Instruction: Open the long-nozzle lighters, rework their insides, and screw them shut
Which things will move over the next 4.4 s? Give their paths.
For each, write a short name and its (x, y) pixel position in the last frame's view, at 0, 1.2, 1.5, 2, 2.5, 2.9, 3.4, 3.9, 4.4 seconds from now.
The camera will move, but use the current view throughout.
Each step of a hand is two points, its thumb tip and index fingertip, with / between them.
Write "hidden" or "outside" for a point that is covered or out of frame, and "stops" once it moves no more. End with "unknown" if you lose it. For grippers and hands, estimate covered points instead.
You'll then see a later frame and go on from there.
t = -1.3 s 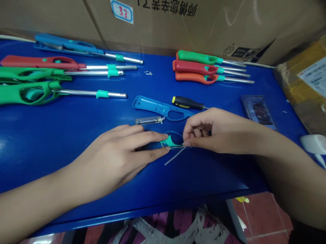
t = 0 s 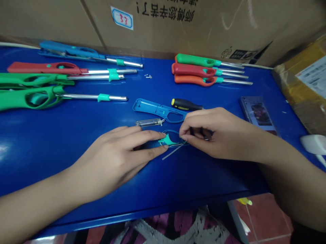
clear lighter fuel tank: (150, 123) (144, 123) (134, 123) (146, 130) (148, 139) (153, 140) (155, 141) (155, 142) (156, 144)
left hand: (151, 154)/(168, 149) (138, 125)/(141, 121) (133, 126)/(137, 120) (147, 134)/(151, 130) (149, 140)/(155, 143) (152, 142)/(157, 141) (153, 142)/(160, 142) (154, 144)/(163, 144) (155, 144)/(163, 146)
right hand: (188, 138)/(185, 142) (177, 148)/(163, 138) (179, 147)/(165, 137) (178, 148)/(169, 141) (173, 142)/(171, 147) (171, 142)/(170, 148) (173, 141)/(169, 148) (174, 141)/(170, 149) (175, 142)/(174, 153)

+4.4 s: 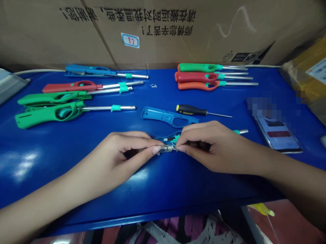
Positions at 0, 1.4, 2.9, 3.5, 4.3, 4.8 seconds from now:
clear lighter fuel tank: (164, 148) (163, 144) (164, 145) (164, 144) (159, 143) (158, 141)
left hand: (163, 148)/(170, 150) (159, 144)/(168, 146) (161, 144)/(169, 146) (161, 144)/(169, 146) (156, 144)/(162, 141) (154, 143)/(160, 140)
right hand: (182, 146)/(181, 157) (181, 143)/(175, 148) (178, 146)/(175, 150) (181, 142)/(175, 150) (182, 141)/(170, 136) (188, 129)/(178, 124)

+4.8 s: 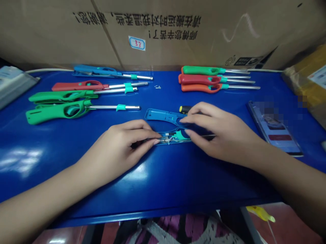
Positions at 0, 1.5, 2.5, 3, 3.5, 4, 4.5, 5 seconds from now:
blue lighter casing half: (168, 117) (168, 117) (168, 117) (168, 117) (173, 116) (173, 128) (174, 135) (174, 136)
left hand: (158, 141)/(163, 139) (160, 148)/(178, 141) (161, 149)/(180, 142) (157, 139)/(162, 140) (156, 137)/(163, 132) (154, 137)/(162, 120) (163, 146)/(165, 131) (164, 147)/(166, 131)
right hand: (191, 129)/(181, 124) (192, 138)/(193, 140) (189, 138)/(190, 141) (192, 137)/(193, 142) (193, 125)/(189, 125) (192, 127)/(194, 130) (192, 142)/(186, 131) (192, 141)/(188, 132)

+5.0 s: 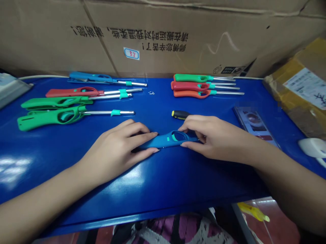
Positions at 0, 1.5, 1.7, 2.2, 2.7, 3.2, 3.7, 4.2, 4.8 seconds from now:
blue long-nozzle lighter body: (171, 142) (168, 141) (167, 140) (165, 139) (166, 139) (166, 142) (163, 139) (160, 135) (137, 123)
blue lighter casing half: (166, 139) (163, 138) (162, 138) (161, 138) (159, 138) (160, 141) (157, 138) (155, 134) (130, 122)
left hand: (156, 149)/(159, 135) (153, 149)/(156, 137) (153, 149)/(156, 141) (152, 146)/(152, 148) (153, 143)/(159, 131) (156, 152)/(162, 141) (153, 145)/(158, 137) (147, 125)/(151, 128) (110, 112)/(115, 110)
right hand: (183, 144)/(179, 135) (181, 142)/(181, 138) (179, 141)/(181, 136) (175, 140)/(175, 136) (176, 142)/(169, 131) (172, 147)/(166, 139) (173, 144)/(173, 138) (174, 142)/(178, 138) (188, 130)/(188, 123)

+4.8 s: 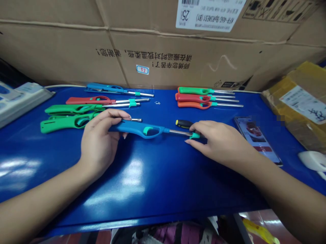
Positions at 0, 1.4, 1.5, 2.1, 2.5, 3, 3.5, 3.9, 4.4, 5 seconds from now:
blue long-nozzle lighter body: (145, 130) (160, 135) (160, 136) (160, 142) (166, 142) (169, 140) (170, 141) (175, 149) (177, 149) (180, 151)
blue lighter casing half: (140, 129) (155, 135) (156, 135) (157, 142) (161, 141) (164, 138) (165, 139) (171, 147) (173, 148) (175, 151)
black and yellow screwdriver: (185, 124) (185, 124) (185, 124) (185, 124) (185, 124) (185, 124) (185, 124) (185, 124) (190, 125) (197, 109)
left hand: (124, 119)/(129, 118) (152, 131)/(149, 142) (152, 132)/(149, 143) (154, 143)/(158, 144) (159, 148)/(162, 129) (160, 143)/(155, 139) (155, 138)/(159, 137) (164, 153)/(169, 145) (160, 143)/(163, 143) (157, 159)/(165, 147)
right hand: (191, 138)/(191, 132) (183, 140)/(182, 140) (183, 140)/(182, 141) (183, 145)/(183, 145) (187, 143)/(182, 137) (185, 139)/(190, 140) (182, 143)/(186, 141) (177, 152)/(179, 151) (187, 130)/(186, 121) (180, 109)/(188, 102)

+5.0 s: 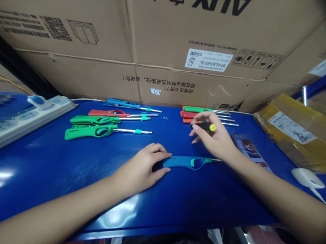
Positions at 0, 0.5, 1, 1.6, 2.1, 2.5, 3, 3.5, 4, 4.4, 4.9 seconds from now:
black and yellow screwdriver: (204, 126) (189, 121) (212, 121) (213, 127) (222, 127) (224, 126) (221, 130) (209, 133) stops
small silver screw: hidden (163, 118) (172, 129) (176, 137) (181, 136) (184, 135) (181, 143) (172, 147) (171, 146) (170, 144) (170, 142)
left hand: (169, 168)/(175, 157) (167, 169)/(176, 157) (171, 173)/(179, 160) (174, 173)/(174, 145) (173, 176)/(173, 143) (176, 143)/(171, 123) (183, 144)/(178, 143) (174, 146)/(172, 141) (173, 143)/(170, 144) (170, 142)/(167, 139) (169, 143)/(168, 136)
right hand: (191, 125)/(195, 120) (181, 119)/(182, 119) (209, 112)/(209, 118) (212, 120)/(213, 125) (221, 119)/(221, 125) (222, 118)/(224, 123) (222, 122)/(220, 128) (211, 123)/(209, 130) (209, 123)/(208, 130) (210, 126)/(205, 130) (211, 127)/(208, 130)

